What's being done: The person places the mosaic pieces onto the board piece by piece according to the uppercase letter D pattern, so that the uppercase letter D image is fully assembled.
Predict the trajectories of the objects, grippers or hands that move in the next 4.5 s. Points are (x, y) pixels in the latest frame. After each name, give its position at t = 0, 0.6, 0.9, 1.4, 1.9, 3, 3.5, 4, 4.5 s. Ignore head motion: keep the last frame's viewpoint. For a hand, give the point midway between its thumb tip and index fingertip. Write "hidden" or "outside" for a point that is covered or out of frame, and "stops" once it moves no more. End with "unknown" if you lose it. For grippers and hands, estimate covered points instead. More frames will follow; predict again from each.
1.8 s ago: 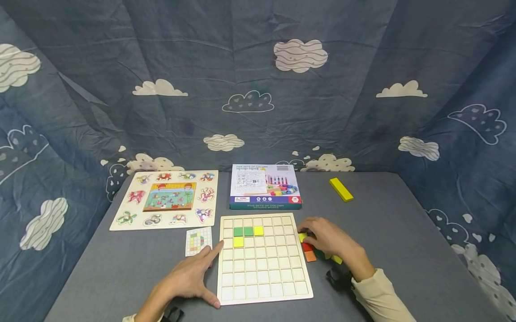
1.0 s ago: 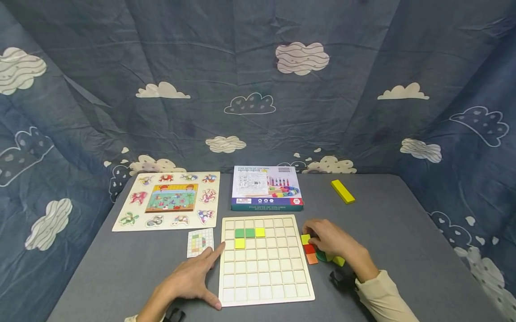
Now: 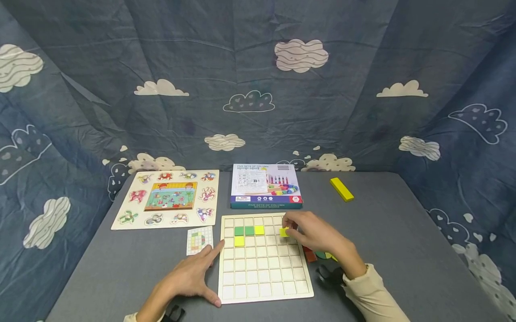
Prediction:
yellow square tile: (285, 233) (253, 241) (243, 249) (238, 253) stops
right hand: (291, 230) (262, 236) (253, 245) (248, 247) (251, 255) (255, 249) (275, 247) (301, 242) (321, 246)

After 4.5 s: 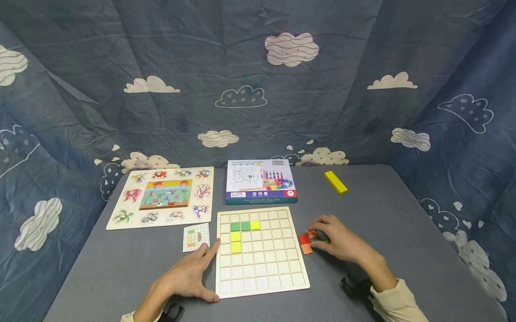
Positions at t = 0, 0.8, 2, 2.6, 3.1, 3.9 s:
yellow square tile: hidden (333, 247) (313, 238) (275, 241) (250, 246) hidden
right hand: (316, 238) (334, 244) (317, 240) (281, 243) (256, 248) (245, 261)

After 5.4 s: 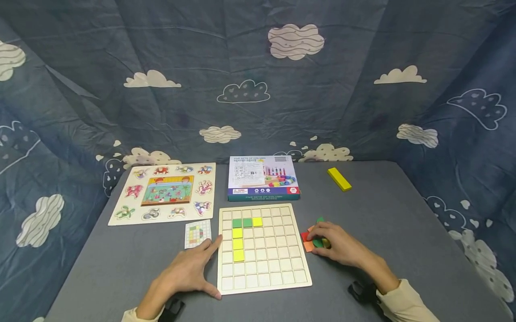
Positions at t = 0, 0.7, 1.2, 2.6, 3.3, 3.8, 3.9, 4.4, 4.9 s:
orange square tile: (309, 246) (309, 247) (309, 247) (254, 257) (239, 266) stops
right hand: (316, 246) (317, 246) (318, 247) (261, 256) (247, 264) (249, 264) (250, 264) (253, 269) (266, 259)

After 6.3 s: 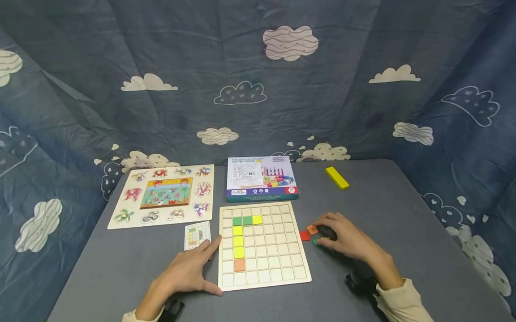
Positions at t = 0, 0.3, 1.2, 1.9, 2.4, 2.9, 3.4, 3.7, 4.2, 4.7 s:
orange square tile: (312, 230) (312, 230) (314, 234) (311, 233) (290, 243) (270, 250) (252, 260) (249, 264) stops
right hand: (321, 233) (321, 231) (322, 234) (317, 234) (296, 244) (277, 251) (258, 259) (256, 264) stops

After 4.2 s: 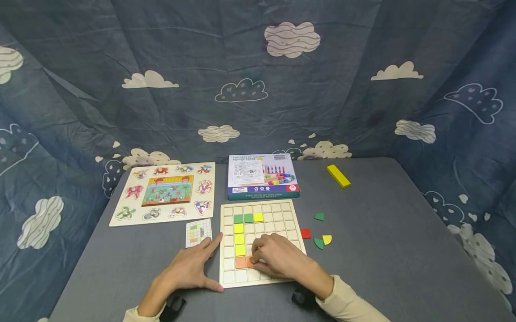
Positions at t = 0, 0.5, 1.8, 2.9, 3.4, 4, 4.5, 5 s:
yellow quarter-circle tile: (327, 239) (327, 239) (327, 239) (327, 239) (326, 239) (322, 232) (298, 236) (278, 245)
right hand: (260, 262) (260, 261) (316, 238) (331, 239) (330, 240) (325, 232) (302, 238) (282, 246)

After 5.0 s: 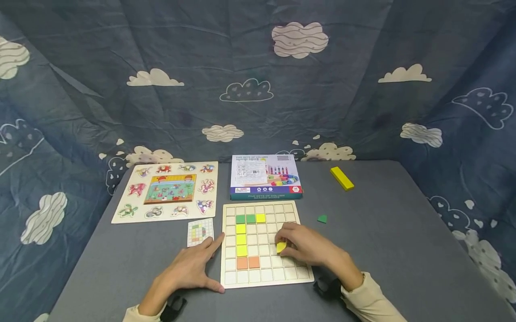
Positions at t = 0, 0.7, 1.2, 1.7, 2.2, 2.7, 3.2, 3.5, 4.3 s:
yellow quarter-circle tile: (281, 247) (266, 257) stops
right hand: (284, 248) (272, 255) (269, 260) (272, 256) (278, 250) (303, 242) (327, 245) (330, 248) (325, 238)

